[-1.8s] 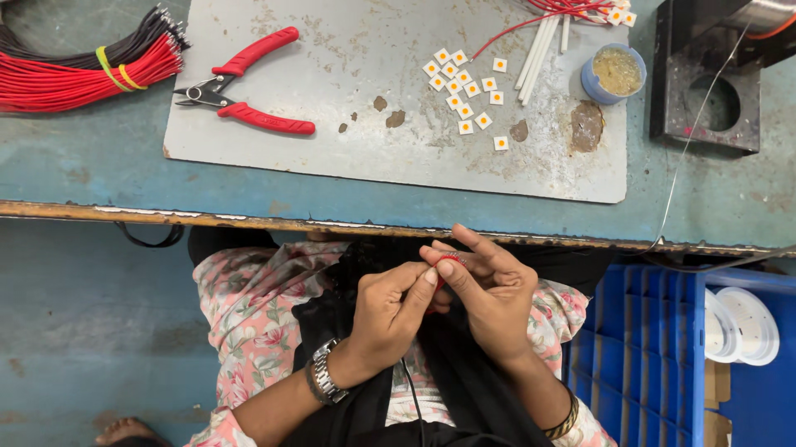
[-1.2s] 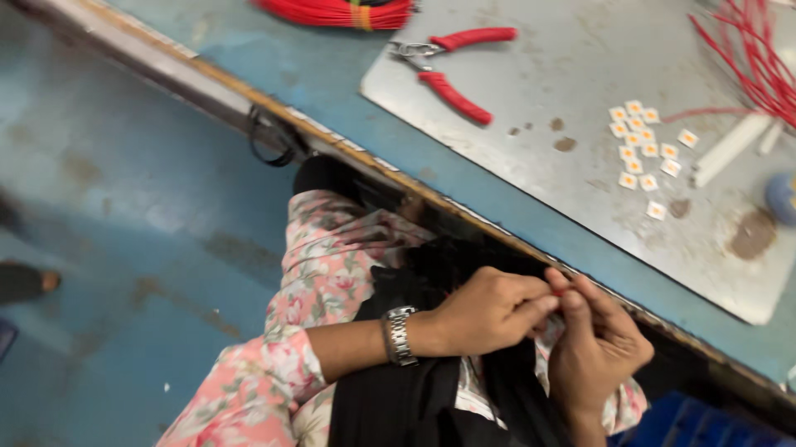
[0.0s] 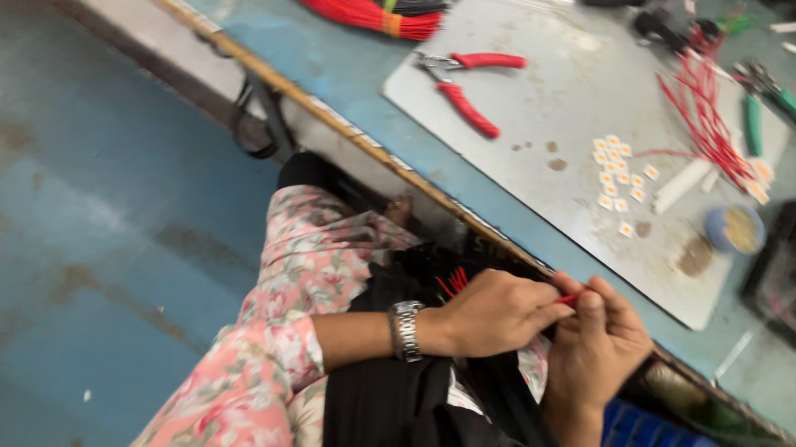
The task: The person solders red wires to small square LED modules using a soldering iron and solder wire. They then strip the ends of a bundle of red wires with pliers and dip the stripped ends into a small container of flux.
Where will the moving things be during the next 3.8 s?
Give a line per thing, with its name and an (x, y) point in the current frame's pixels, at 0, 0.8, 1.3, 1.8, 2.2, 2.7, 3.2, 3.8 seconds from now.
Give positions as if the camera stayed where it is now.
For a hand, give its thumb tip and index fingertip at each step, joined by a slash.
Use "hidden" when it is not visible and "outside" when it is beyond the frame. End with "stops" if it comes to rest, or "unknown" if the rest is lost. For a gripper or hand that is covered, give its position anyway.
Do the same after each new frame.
small bunch of red wires: (563, 300) (513, 283) (501, 290) (505, 313) (512, 326) (524, 339) stops
small blue flux container: (735, 230) (735, 230) (729, 277) (559, 314) (548, 311) stops
left hand: (566, 312)/(545, 314) (509, 288)/(504, 292) (496, 293)/(487, 307) (498, 310)/(480, 331) (507, 318)/(477, 346) (520, 330)/(491, 359) stops
right hand: (588, 292)/(588, 281) (682, 259)/outside (669, 294)/outside (522, 334)/(641, 321) (514, 334)/(638, 321) (506, 335)/(652, 326) (505, 332)/(648, 322) (510, 333)/(659, 326)

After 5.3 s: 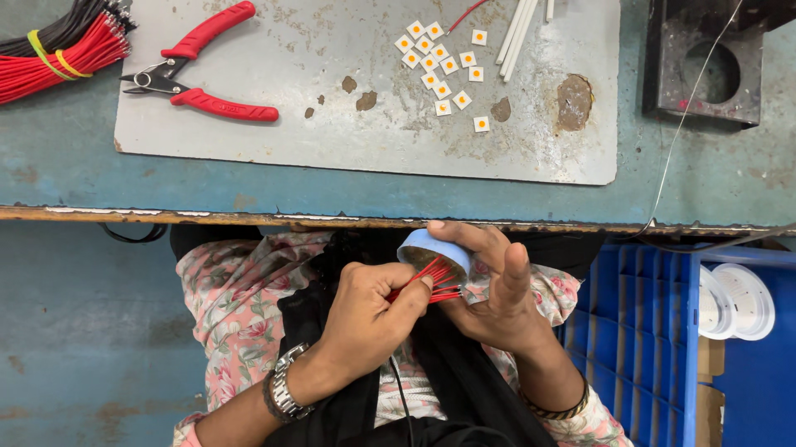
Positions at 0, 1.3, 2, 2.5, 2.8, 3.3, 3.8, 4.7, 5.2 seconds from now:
small bunch of red wires: (432, 282) (430, 282) (426, 287) (419, 282) (414, 281) (418, 277) (423, 275) (423, 277) (414, 277)
small blue flux container: (434, 256) (453, 245) (446, 250) (446, 246) (445, 247) (438, 249) stops
left hand: (425, 280)/(402, 310) (423, 279)/(398, 312) (419, 284)/(398, 310) (414, 279)/(413, 292) (407, 277)/(409, 289) (416, 275)/(412, 291) (420, 274)/(415, 290) (420, 276)/(418, 289) (418, 273)/(405, 289)
right hand: (426, 283)/(524, 249) (447, 269)/(548, 231) (441, 272)/(539, 233) (442, 270)/(537, 227) (441, 269)/(534, 227) (426, 277)/(526, 226) stops

